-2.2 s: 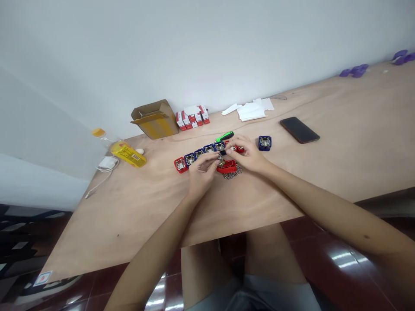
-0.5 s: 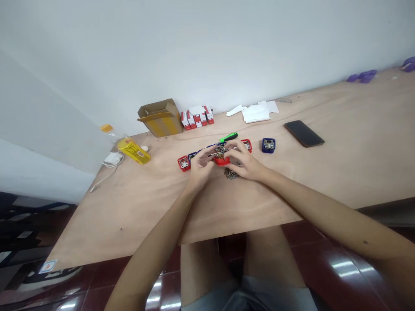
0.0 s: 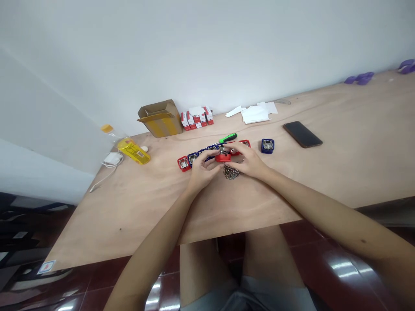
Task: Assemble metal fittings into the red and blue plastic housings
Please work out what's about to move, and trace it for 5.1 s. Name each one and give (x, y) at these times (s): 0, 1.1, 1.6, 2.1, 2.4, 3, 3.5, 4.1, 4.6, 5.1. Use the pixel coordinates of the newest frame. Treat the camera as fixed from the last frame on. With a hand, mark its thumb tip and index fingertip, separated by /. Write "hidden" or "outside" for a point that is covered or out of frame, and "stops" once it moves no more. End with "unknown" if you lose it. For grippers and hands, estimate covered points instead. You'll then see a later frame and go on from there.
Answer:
red plastic housing with metal insert: (223, 157) (220, 158) (220, 157) (221, 156) (222, 157) (256, 134) (259, 139) (257, 144) stops
red plastic housing with metal insert: (244, 144) (244, 144) (244, 144) (244, 144) (244, 144) (244, 144) (244, 144) (244, 144) (245, 143) (225, 158)
left hand: (225, 165)/(221, 153) (224, 164)/(217, 149) (223, 163)/(215, 146) (226, 166)/(218, 149) (226, 167)/(218, 147) (218, 157)/(213, 149) (216, 156)/(213, 149) (217, 157)/(216, 151) (217, 157)/(216, 152) (231, 169)/(223, 148)
right hand: (226, 163)/(223, 146) (226, 164)/(220, 160) (225, 164)/(221, 160) (226, 165)/(222, 162) (227, 165)/(219, 149) (252, 145)/(248, 117) (255, 147)/(248, 120) (250, 153)/(244, 131) (245, 151)/(238, 136) (229, 166)/(223, 154)

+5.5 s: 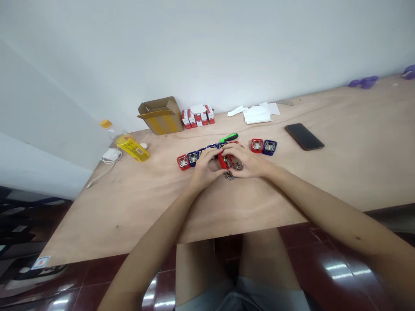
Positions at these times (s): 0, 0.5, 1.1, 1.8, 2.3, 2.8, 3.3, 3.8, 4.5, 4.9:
red plastic housing with metal insert: (226, 160) (223, 161) (232, 170) (216, 167) (215, 167) (220, 167) (224, 171) (226, 172) stops
left hand: (229, 169)/(225, 151) (228, 169)/(224, 152) (230, 169)/(229, 159) (212, 152)/(214, 155) (212, 152)/(212, 155) (216, 153)/(216, 156) (221, 156)/(221, 159) (223, 158)/(222, 160) stops
right hand: (230, 169)/(221, 157) (230, 166)/(219, 150) (234, 152)/(237, 159) (240, 147)/(249, 155) (244, 162)/(242, 163) (236, 150)/(233, 149) (228, 156)/(228, 151) (226, 157)/(230, 154) (224, 159)/(227, 156) (226, 158)/(227, 160)

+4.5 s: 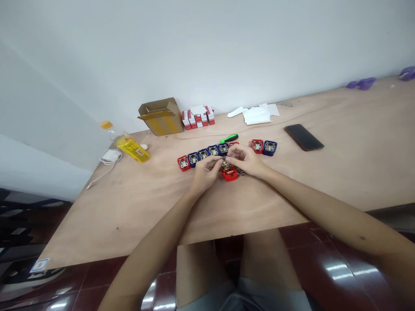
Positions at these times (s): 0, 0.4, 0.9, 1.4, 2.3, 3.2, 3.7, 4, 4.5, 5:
red plastic housing with metal insert: (229, 173) (229, 173) (228, 173) (226, 173) (219, 165) (217, 162) (219, 165) (224, 173) stops
left hand: (225, 160)/(224, 161) (225, 160)/(225, 161) (225, 161)/(224, 161) (224, 159)/(221, 161) (214, 153)/(212, 154) (212, 151)/(210, 153) (216, 153)/(213, 154) (223, 159)/(219, 161) stops
right hand: (225, 159)/(228, 157) (226, 159)/(228, 160) (226, 159)/(228, 161) (227, 158)/(228, 160) (238, 159)/(234, 162) (225, 176)/(224, 176) (227, 155)/(227, 154) stops

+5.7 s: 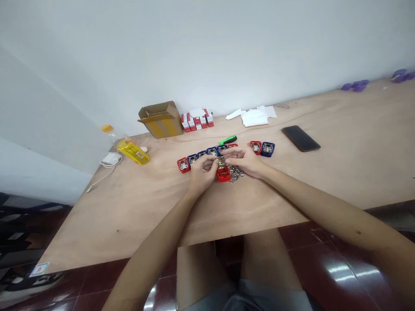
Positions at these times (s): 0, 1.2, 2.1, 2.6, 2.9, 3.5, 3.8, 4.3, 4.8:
red plastic housing with metal insert: (223, 174) (236, 157) (230, 173) (230, 176) (230, 176) (231, 174) (226, 174) (224, 174) (222, 173)
left hand: (221, 160)/(218, 160) (225, 177)/(229, 178) (220, 157)/(218, 156) (224, 159)/(222, 163) (224, 159)/(222, 166) (226, 163)/(224, 161) (224, 160)/(221, 158) (223, 160)/(224, 158) (221, 158)/(221, 155)
right hand: (225, 163)/(222, 155) (233, 146)/(237, 143) (223, 161)/(227, 158) (223, 165)/(226, 161) (223, 165)/(226, 162) (224, 163)/(226, 161) (225, 161)/(225, 158) (225, 159)/(224, 158) (226, 157)/(227, 158)

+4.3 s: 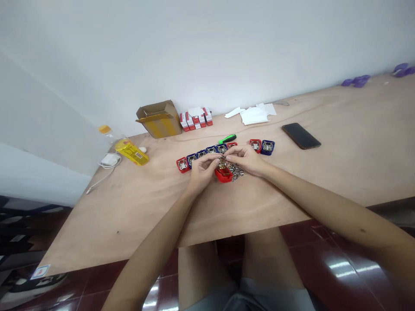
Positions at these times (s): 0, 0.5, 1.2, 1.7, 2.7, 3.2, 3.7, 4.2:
red plastic housing with metal insert: (224, 174) (222, 173) (215, 166) (214, 166) (218, 170) (222, 171) (223, 173) (224, 174)
left hand: (222, 159)/(223, 157) (221, 157)/(221, 155) (211, 153)/(211, 151) (213, 153)/(211, 151) (217, 156)/(216, 153) (221, 158)/(221, 156) (224, 160)/(223, 158) (224, 160)/(223, 159)
right hand: (225, 159)/(223, 157) (225, 156)/(226, 157) (239, 154)/(234, 161) (241, 156)/(236, 165) (236, 160)/(235, 161) (229, 161)/(225, 162) (227, 163)/(224, 164) (228, 163)/(223, 166)

